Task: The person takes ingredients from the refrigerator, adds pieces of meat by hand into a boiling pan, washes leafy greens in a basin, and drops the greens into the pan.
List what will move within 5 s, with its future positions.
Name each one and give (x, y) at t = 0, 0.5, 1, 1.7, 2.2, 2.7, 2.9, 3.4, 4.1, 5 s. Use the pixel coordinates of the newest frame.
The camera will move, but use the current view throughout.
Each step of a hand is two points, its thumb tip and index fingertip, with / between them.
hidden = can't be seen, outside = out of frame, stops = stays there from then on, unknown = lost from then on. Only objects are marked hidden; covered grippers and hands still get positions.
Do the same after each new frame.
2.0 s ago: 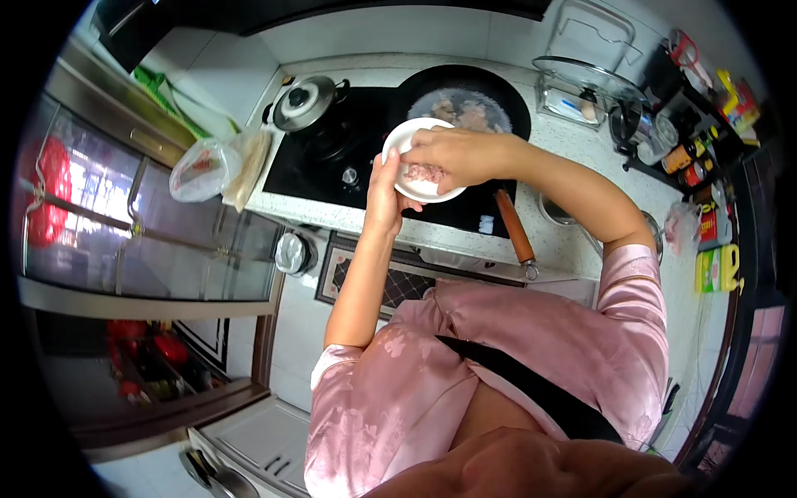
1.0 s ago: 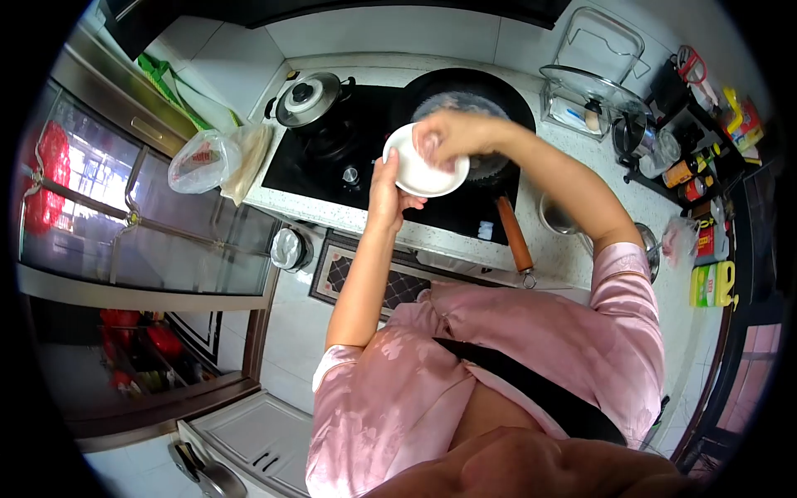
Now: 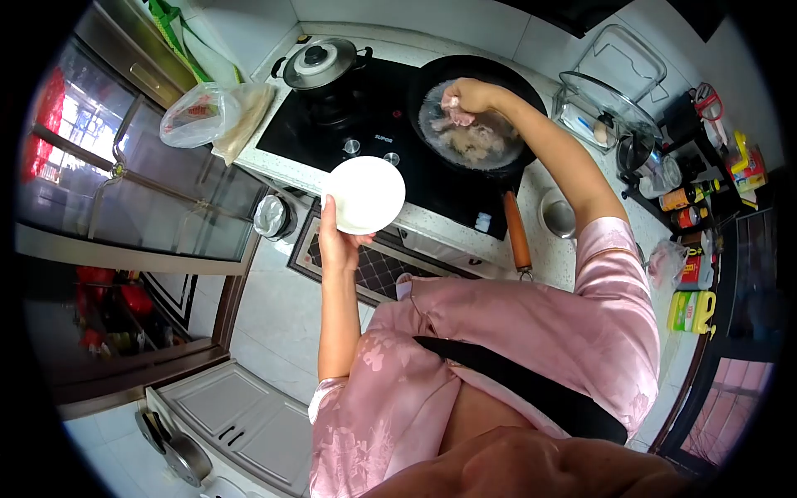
small white bowl: (364, 194) (374, 189) (353, 196) (440, 177) (593, 355) (578, 473) (567, 486) (567, 480) (567, 479) (546, 478)
handful of raw meat pieces: (457, 113) (513, 129) (484, 117) stops
left hand: (326, 195)/(353, 191) (335, 187)/(362, 183) (317, 196)/(341, 191) (404, 157)/(416, 150) (608, 331)/(603, 322) (591, 469)/(588, 462) (579, 483)/(576, 477) (574, 477)/(572, 472) (570, 476)/(572, 471) (538, 479)/(550, 469)
right hand: (459, 110)/(448, 109) (520, 113)/(520, 113) (495, 85)/(489, 74) (527, 136)/(527, 125) (595, 370)/(594, 363) outside outside (571, 491)/(574, 486) outside (534, 476)/(532, 476)

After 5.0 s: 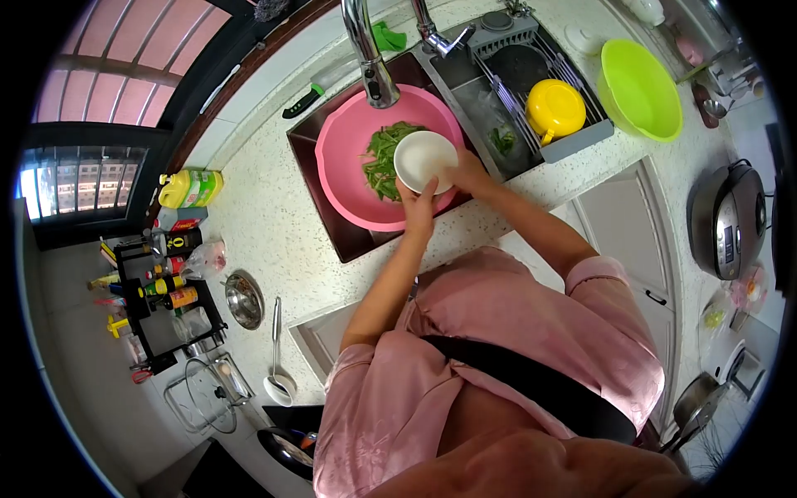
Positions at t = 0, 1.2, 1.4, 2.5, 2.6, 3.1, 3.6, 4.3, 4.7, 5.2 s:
small white bowl: (426, 162) (446, 163) (432, 164) (265, 197) stops
bunch of leafy greens: (394, 161) (394, 161) (394, 161) (394, 161) (394, 161) (394, 161) (392, 176) (369, 167) (391, 169) (369, 166)
curved chrome faucet spout: (369, 57) (369, 57) (369, 57) (369, 57) (369, 57) (328, 63) (297, 50) stops
left hand: (434, 180)/(413, 166) (454, 167)/(430, 141) (425, 155)/(412, 154) (265, 210)/(273, 207) (262, 210)/(272, 207) (307, 216)/(315, 212) (314, 235)/(321, 236) (359, 178)/(358, 177) (387, 177)/(375, 164) (390, 180)/(385, 173)
right hand: (443, 165)/(448, 156) (475, 172)/(473, 160) (467, 154)/(468, 146) (434, 156)/(435, 150) (432, 139)/(430, 134) (341, 65)/(356, 67) (395, 156)/(391, 138) (381, 146)/(375, 125) (403, 156)/(400, 135) (401, 164)/(383, 154)

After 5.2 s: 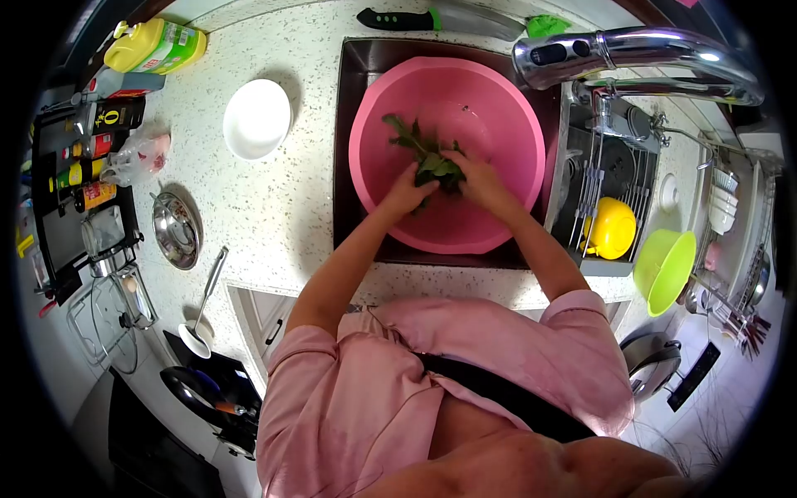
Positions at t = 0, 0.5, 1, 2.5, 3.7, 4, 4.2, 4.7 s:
bunch of leafy greens: (435, 164) (439, 173) (438, 176) (440, 196) (469, 178) (471, 177) (459, 174) (469, 183)
left hand: (438, 185)/(431, 165) (415, 159)/(404, 130) (432, 167)/(433, 128) (431, 197)/(424, 195) (436, 141)/(448, 140) (463, 162)/(439, 146) (480, 193)/(462, 161) (483, 199)/(475, 185)
right hand: (464, 180)/(452, 154) (419, 136)/(409, 118) (447, 184)/(441, 132) (452, 198)/(458, 187) (458, 144)/(457, 134) (467, 145)/(460, 143) (472, 141)/(452, 139) (473, 200)/(450, 133)

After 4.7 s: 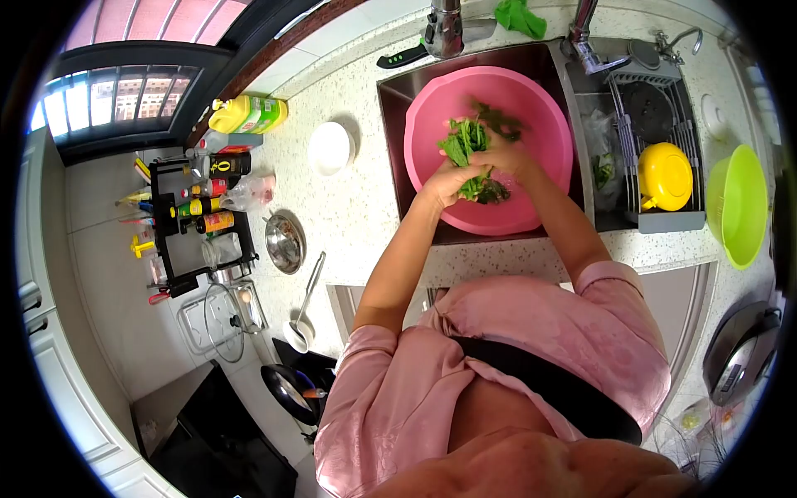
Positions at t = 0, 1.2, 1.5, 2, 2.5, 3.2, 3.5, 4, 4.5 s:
bunch of leafy greens: (468, 151) (476, 158) (470, 162) (447, 170) (444, 175) (424, 191) stops
left hand: (486, 161)/(485, 155) (482, 171)/(479, 164) (467, 165)/(463, 164) (443, 158)/(462, 144) (445, 169)/(446, 162) (425, 183)/(427, 177) (425, 188)/(429, 183) stops
right hand: (471, 161)/(451, 121) (455, 137)/(475, 137) (481, 113)/(483, 113) (451, 138)/(465, 124) (446, 130)/(443, 138) (473, 162)/(477, 143) (467, 191)/(463, 180) (488, 169)/(493, 148) (476, 197)/(468, 194)

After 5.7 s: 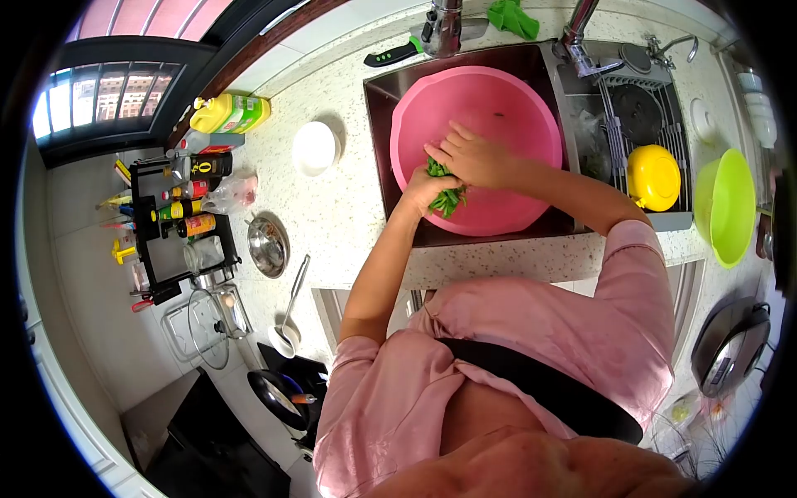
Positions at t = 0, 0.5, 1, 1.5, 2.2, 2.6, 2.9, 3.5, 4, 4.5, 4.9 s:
bunch of leafy greens: (442, 186) (439, 155) (400, 180) (401, 186) (419, 177) (409, 187) (402, 193) (400, 199) stops
left hand: (458, 181)/(457, 172) (445, 153)/(447, 144) (412, 170)/(406, 165) (410, 175)/(408, 169) (434, 169)/(420, 157) (420, 175)/(415, 167) (413, 183)/(407, 175) (409, 188)/(405, 183) (408, 188)/(404, 184) (406, 190)/(402, 185) (401, 191)/(398, 185)
right hand: (462, 170)/(427, 149) (455, 152)/(461, 153) (465, 158)/(471, 153) (421, 157)/(419, 156) (436, 140)/(411, 160) (469, 123)/(473, 132) (502, 144)/(506, 139) (479, 131)/(476, 130) (468, 120)/(471, 124) (458, 122)/(456, 123) (438, 126)/(433, 128)

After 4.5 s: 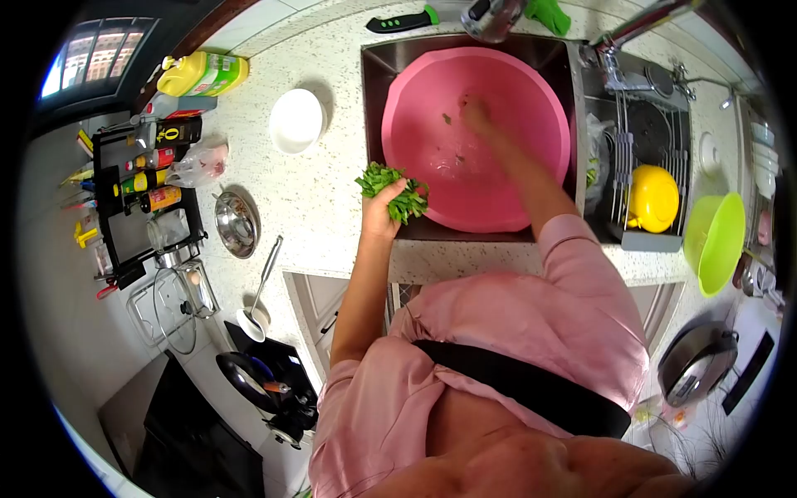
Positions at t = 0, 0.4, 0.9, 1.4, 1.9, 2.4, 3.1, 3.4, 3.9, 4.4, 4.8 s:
bunch of leafy greens: (392, 192) (388, 192) (383, 193) (393, 197) (389, 215) (395, 234) (407, 194) (408, 187) (391, 204) (296, 310) (233, 424)
left hand: (403, 181)/(398, 173) (397, 181)/(393, 173) (392, 182)/(391, 175) (402, 186)/(400, 177) (393, 203)/(400, 193) (402, 222)/(405, 212) (417, 186)/(415, 170) (421, 178)/(417, 163) (403, 197)/(398, 178) (290, 306)/(289, 299) (228, 421)/(225, 417)
right hand: (457, 103)/(455, 104) (440, 107)/(434, 109) (429, 149)/(424, 150) (480, 182)/(473, 178) (473, 191)/(467, 185) (475, 155)/(465, 141) (424, 180)/(408, 162) (444, 160)/(430, 137) (496, 139)/(485, 118) (369, 182)/(352, 165) (227, 405)/(227, 404)

